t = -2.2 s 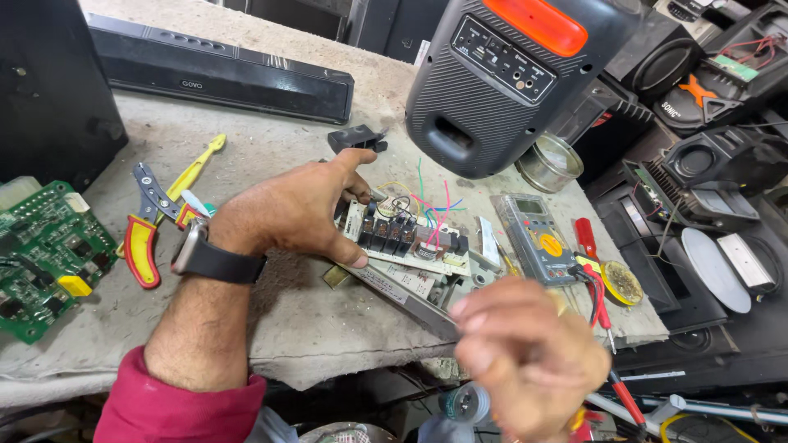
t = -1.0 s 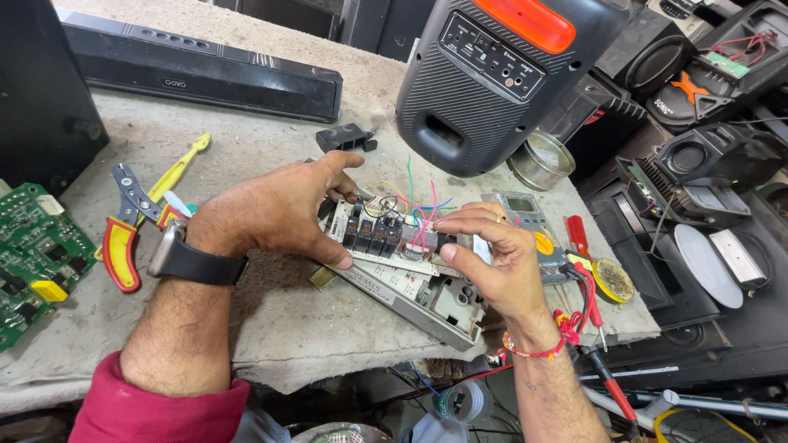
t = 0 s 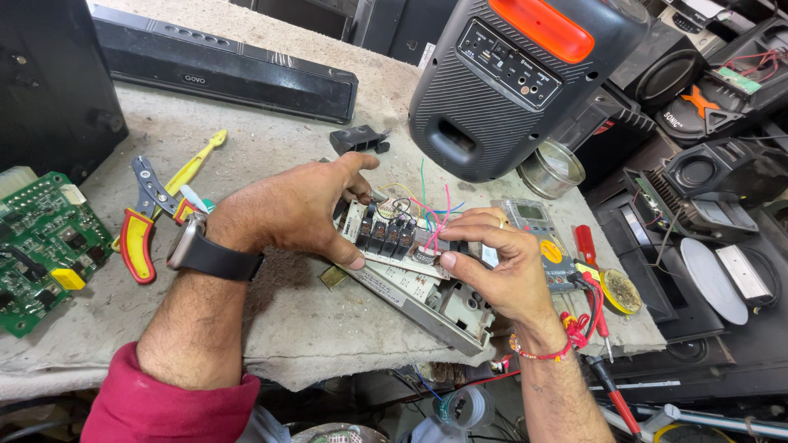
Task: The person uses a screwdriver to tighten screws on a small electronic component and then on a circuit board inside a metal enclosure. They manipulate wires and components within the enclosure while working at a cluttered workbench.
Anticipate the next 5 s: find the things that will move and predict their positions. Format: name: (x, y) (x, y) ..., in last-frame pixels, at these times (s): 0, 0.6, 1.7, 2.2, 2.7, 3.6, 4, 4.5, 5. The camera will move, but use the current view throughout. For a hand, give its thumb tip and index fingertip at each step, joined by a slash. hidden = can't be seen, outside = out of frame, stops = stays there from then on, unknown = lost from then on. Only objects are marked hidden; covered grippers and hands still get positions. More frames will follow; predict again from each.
yellow-handled tester screwdriver: (525, 278) (525, 278) (525, 278) (525, 283) (595, 288) (500, 314) (501, 311) (490, 310) (475, 308)
white circuit board with relays and wires: (399, 240) (399, 241) (402, 243) (405, 244) (409, 243) (413, 245) stops
right hand: (443, 262)/(443, 237) (442, 262)/(442, 236) (535, 245)/(543, 221) (518, 294)/(540, 301) (588, 297)/(608, 287) (509, 326)/(524, 315) (511, 325)/(524, 311) (500, 324)/(512, 308) (490, 323)/(502, 306)

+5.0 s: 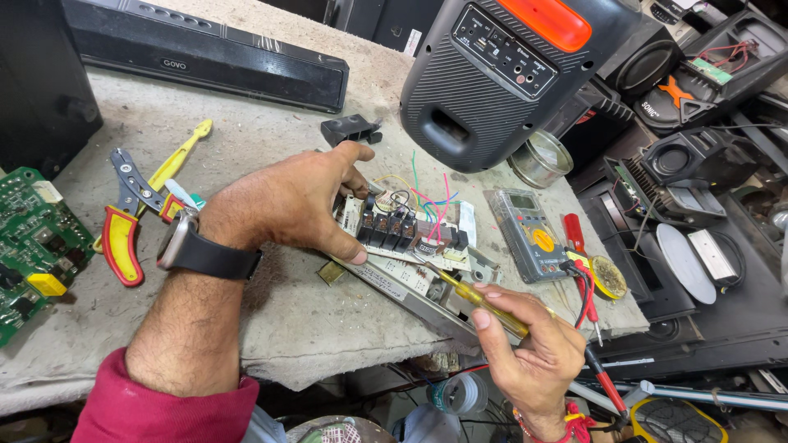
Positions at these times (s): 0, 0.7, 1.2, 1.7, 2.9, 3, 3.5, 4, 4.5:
yellow-handled tester screwdriver: (473, 297) (490, 278) (459, 302) (442, 299) (424, 301) (418, 303) (410, 311) (410, 298) (425, 294)
white circuit board with relays and wires: (405, 235) (400, 235) (396, 235) (395, 237) (397, 235) (396, 237) (389, 239) (388, 236) (397, 226)
grey open enclosure: (410, 276) (407, 273) (400, 273) (398, 276) (400, 270) (397, 272) (390, 274) (395, 272) (411, 263)
left hand: (358, 261)/(366, 146) (357, 264)/(367, 146) (351, 263)/(359, 149) (349, 266)/(359, 150) (350, 266)/(361, 155) (349, 267)/(358, 155) (341, 269)/(348, 154) (340, 266)/(354, 161) (345, 254)/(356, 153)
right hand: (481, 311)/(492, 294) (503, 293)/(521, 279) (466, 315)/(490, 303) (444, 313)/(467, 305) (423, 321)/(443, 319) (417, 326)/(435, 324) (407, 335)/(426, 333) (409, 322)/(430, 316) (423, 304)/(448, 301)

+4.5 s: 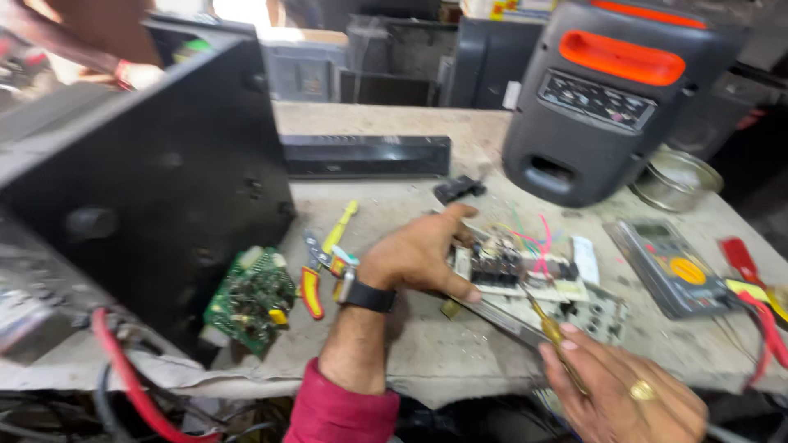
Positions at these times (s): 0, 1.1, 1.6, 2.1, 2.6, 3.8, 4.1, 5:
yellow-handled tester screwdriver: (554, 337) (546, 341) (535, 339) (536, 335) (657, 332) (576, 262) (566, 257) (559, 259)
white circuit board with relays and wires: (517, 271) (506, 282) (509, 282) (510, 282) (514, 281) (503, 280) stops
grey open enclosure: (536, 306) (510, 315) (512, 315) (514, 315) (517, 313) (510, 317) stops
left hand: (469, 300)/(471, 209) (456, 313)/(459, 210) (458, 311)/(461, 209) (462, 310)/(464, 209) (466, 310)/(467, 210) (456, 309)/(461, 212) stops
right hand: (553, 347)/(579, 344) (532, 366)/(571, 361) (527, 370)/(545, 362) (533, 387)/(532, 367) (646, 346)/(686, 334) (547, 289)/(551, 257) (547, 285)/(550, 259) (542, 286)/(544, 263)

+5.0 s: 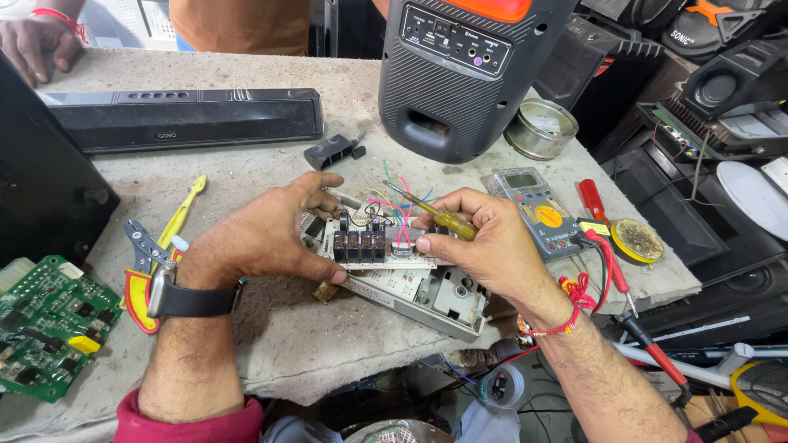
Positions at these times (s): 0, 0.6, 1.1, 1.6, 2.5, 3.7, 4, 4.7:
yellow-handled tester screwdriver: (436, 214) (434, 215) (435, 217) (432, 219) (512, 222) (500, 227) (503, 219) (481, 237)
right hand: (422, 243)/(423, 220) (421, 243)/(422, 221) (422, 245)/(424, 221) (420, 245)/(421, 221) (516, 243)/(529, 222) (505, 241)/(540, 196) (506, 226)/(534, 179) (479, 249)/(497, 199)

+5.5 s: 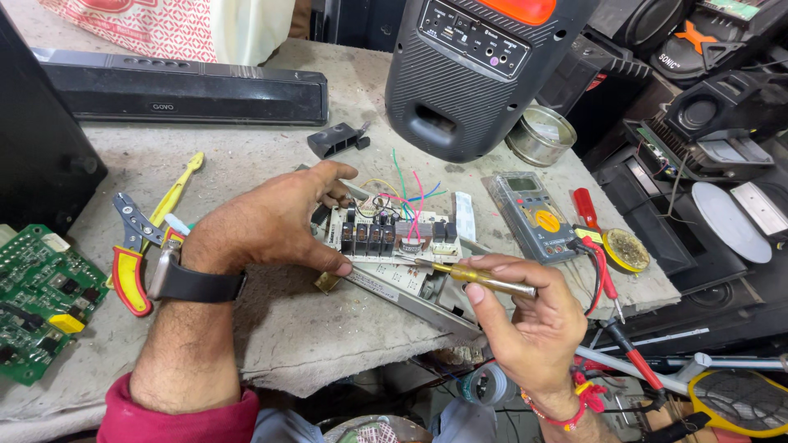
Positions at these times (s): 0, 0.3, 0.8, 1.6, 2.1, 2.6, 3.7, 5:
yellow-handled tester screwdriver: (474, 277) (457, 287) (442, 287) (450, 281) (449, 281) (466, 282) (511, 246) hidden
right hand: (477, 291)/(497, 270) (464, 301)/(485, 287) (456, 311)/(464, 313) (465, 304)/(474, 311) (465, 306)/(472, 311) (483, 309)/(493, 311) (502, 249)/(518, 242) (421, 256)/(424, 220)

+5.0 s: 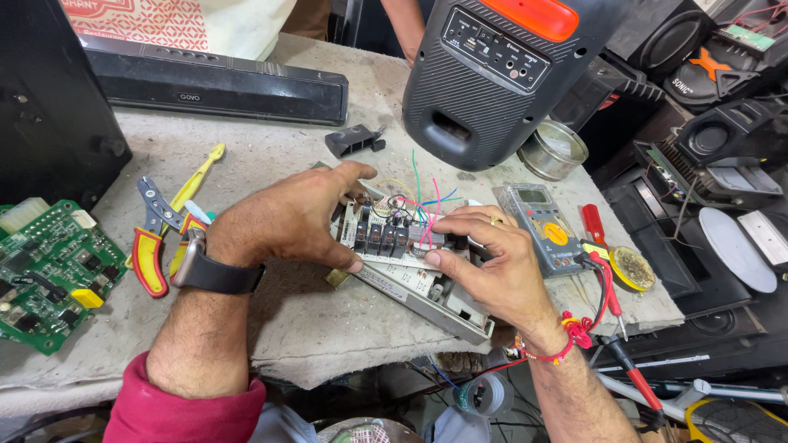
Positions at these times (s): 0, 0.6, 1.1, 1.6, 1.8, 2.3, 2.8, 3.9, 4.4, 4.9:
white circuit board with relays and wires: (401, 239) (400, 240) (400, 240) (401, 240) (395, 240) (375, 243) (383, 244) stops
grey open enclosure: (410, 276) (407, 276) (407, 276) (407, 276) (403, 275) (381, 278) (394, 280) (403, 278) stops
left hand: (349, 268)/(372, 166) (348, 270)/(369, 168) (347, 270)/(367, 168) (350, 272)/(364, 171) (347, 272)/(360, 169) (323, 272)/(342, 167) (331, 272)/(352, 171) (343, 273)/(361, 168) stops
right hand: (430, 263)/(436, 227) (432, 260)/(436, 229) (432, 260)/(436, 230) (468, 252)/(478, 217) (499, 251)/(508, 229) (448, 265)/(460, 229) (413, 268)/(419, 229) (429, 265)/(430, 233) stops

